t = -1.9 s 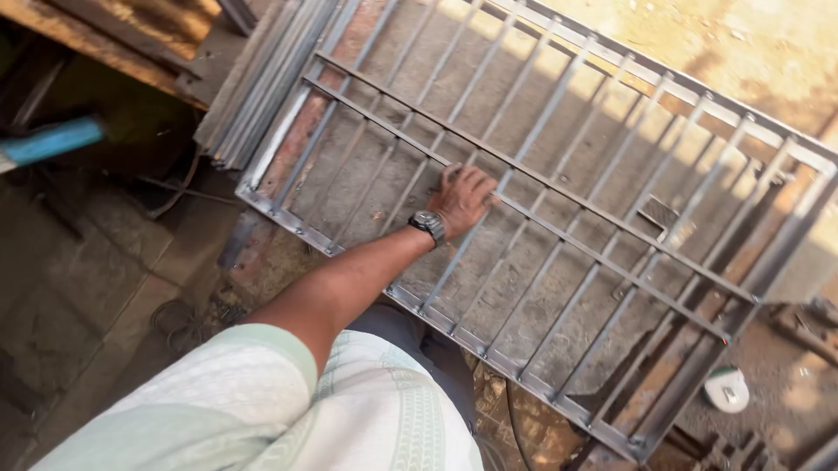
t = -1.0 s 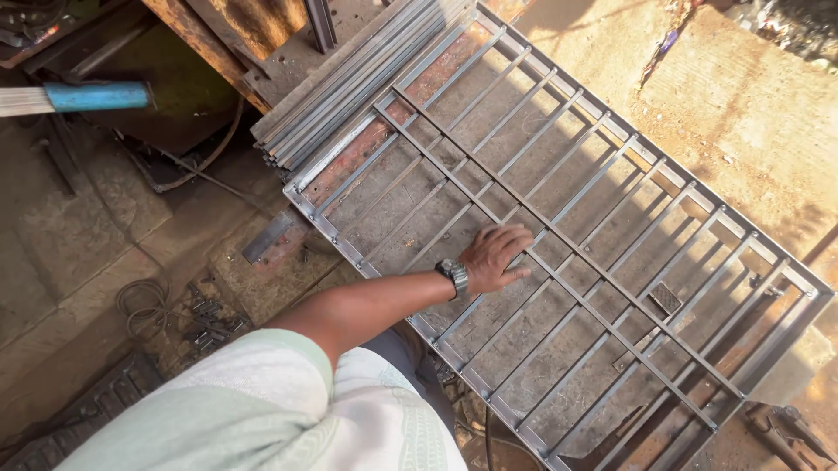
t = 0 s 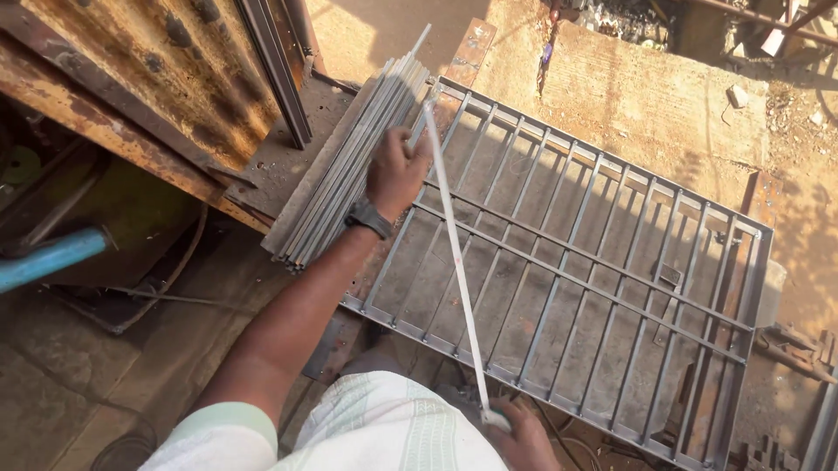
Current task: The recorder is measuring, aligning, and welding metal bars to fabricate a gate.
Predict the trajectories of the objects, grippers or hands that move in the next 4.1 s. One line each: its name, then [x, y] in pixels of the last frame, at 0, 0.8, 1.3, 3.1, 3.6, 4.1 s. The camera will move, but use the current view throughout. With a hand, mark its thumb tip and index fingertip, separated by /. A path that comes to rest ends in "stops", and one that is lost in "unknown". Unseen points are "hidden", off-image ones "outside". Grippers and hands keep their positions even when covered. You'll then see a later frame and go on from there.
white and green tape measure: [496, 420] [391, 367] [335, 339] [452, 358] [468, 216] [484, 83]
long square steel crossbar: [566, 276] [535, 261] [535, 262] [542, 257] [520, 244] [508, 238]
long square steel crossbar: [576, 251] [550, 245] [552, 247] [559, 233] [542, 217] [535, 208]
left hand: [432, 144]/[420, 144] [474, 210]/[477, 202] [472, 207]/[476, 203] [475, 195]/[484, 191] [471, 190]/[474, 187] [469, 183]/[475, 182]
right hand: [488, 425]/[491, 401] [362, 334]/[365, 319] [342, 332]/[343, 317] [436, 354]/[429, 331] unknown

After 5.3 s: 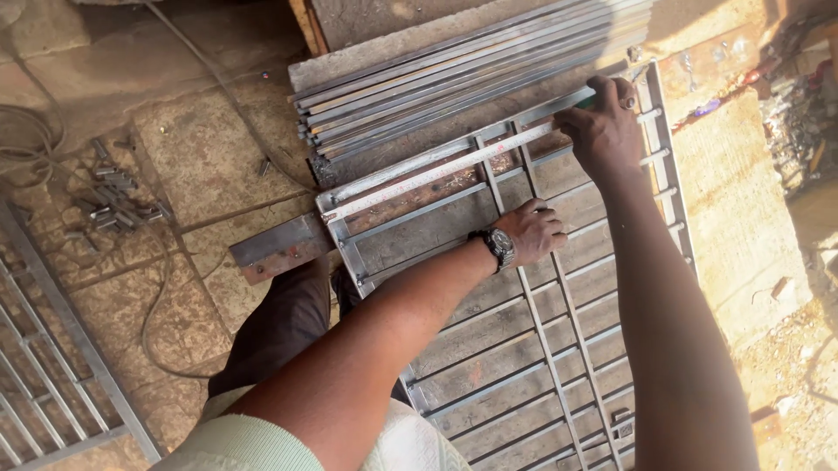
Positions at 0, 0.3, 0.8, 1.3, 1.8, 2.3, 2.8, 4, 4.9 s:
white and green tape measure: [592, 105] [594, 102] [713, 123] [692, 88] [685, 82] [696, 78] [518, 139] [573, 115] [439, 177]
long square steel crossbar: [543, 340] [551, 335] [555, 340] [551, 341] [549, 344] [544, 334] [555, 328] [530, 325] [539, 332]
long square steel crossbar: [576, 327] [586, 320] [588, 326] [587, 328] [585, 330] [581, 320] [592, 314] [568, 312] [579, 320]
left hand: [541, 245]/[553, 244] [546, 239]/[561, 237] [542, 242]/[555, 240] [538, 245]/[553, 243] [539, 246]/[552, 243] [538, 245]/[549, 241] [570, 233]/[571, 231] [533, 242]/[548, 235] [536, 243]/[549, 235]
right hand: [557, 128]/[557, 118] [560, 124]/[560, 120] [690, 137]/[684, 130] [655, 108]/[656, 109] [648, 103]/[649, 102] [656, 106]/[657, 105] [500, 169]/[494, 158] [546, 133]/[542, 129] [456, 148]/[459, 165]

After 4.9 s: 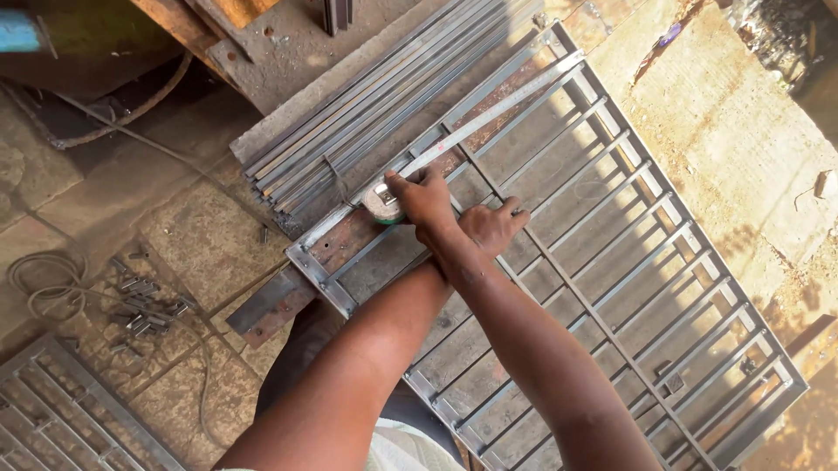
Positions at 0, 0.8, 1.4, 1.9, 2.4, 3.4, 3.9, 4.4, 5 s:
white and green tape measure: [384, 203] [389, 211] [396, 197] [549, 186] [539, 218] [486, 467] outside outside outside
long square steel crossbar: [540, 314] [538, 322] [539, 316] [499, 318] [498, 308] [591, 334] [580, 358] [511, 283] [537, 323]
long square steel crossbar: [574, 289] [572, 290] [563, 286] [525, 293] [525, 284] [629, 312] [614, 345] [544, 264] [569, 304]
left hand: [506, 228]/[517, 216] [501, 232]/[518, 212] [497, 229]/[519, 212] [493, 226]/[515, 208] [502, 215]/[517, 201] [495, 214]/[504, 209] [479, 210]/[483, 208] [432, 161]/[428, 162] [461, 183]/[460, 179]
right hand: [388, 172]/[399, 185] [389, 187]/[404, 198] [403, 169]/[415, 176] [546, 160]/[564, 161] [542, 192]/[561, 197] [498, 461]/[491, 449] outside outside outside

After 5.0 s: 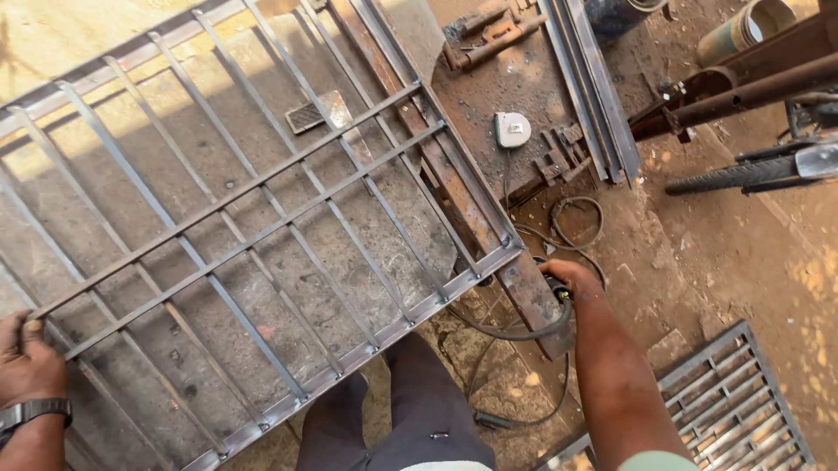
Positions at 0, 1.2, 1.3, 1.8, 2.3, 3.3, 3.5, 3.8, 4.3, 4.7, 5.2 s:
blue and black welding electrode holder: [558, 288] outside outside outside outside outside outside outside outside outside outside
long square steel crossbar: [236, 253] outside outside outside outside outside outside stops
long square steel crossbar: [209, 211] outside outside outside outside outside outside stops
left hand: [30, 333]/[33, 326] [78, 284]/[78, 269] [80, 284]/[77, 269] [93, 270]/[71, 259] [72, 291]/[49, 276] [62, 268]/[63, 258] [81, 238]/[96, 228] [65, 259]/[61, 245] [54, 269]/[65, 252] [42, 267]/[66, 252] [76, 239]/[98, 231]
right hand: [532, 270]/[532, 278] [192, 467]/[212, 386] outside/[127, 430] outside outside outside outside outside outside outside outside

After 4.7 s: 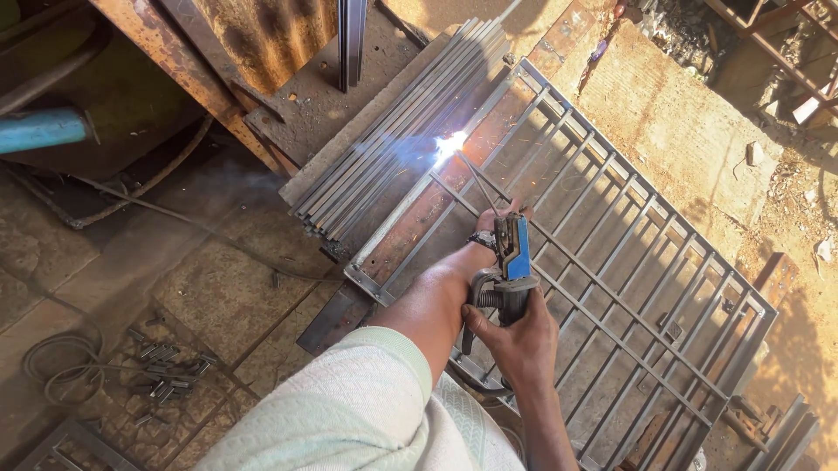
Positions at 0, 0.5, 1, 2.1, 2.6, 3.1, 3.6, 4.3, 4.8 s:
blue and black welding electrode holder: [513, 271] [513, 273] [515, 272] [517, 272] [517, 273] [516, 273] [517, 283] [505, 289] [500, 289]
left hand: [514, 203]/[524, 212] [521, 209]/[527, 219] [525, 224]/[523, 216] [508, 214]/[521, 203] [508, 214]/[521, 201] [520, 226]/[524, 217] [522, 224]/[526, 213] [519, 217]/[525, 208] [522, 216]/[528, 209]
right hand: [460, 311]/[504, 290] [464, 311]/[506, 287] [464, 312]/[507, 290] [463, 311]/[508, 288] [465, 313]/[509, 288] [466, 310]/[508, 292] [465, 321]/[509, 297] [458, 335]/[496, 308] [455, 334]/[493, 298]

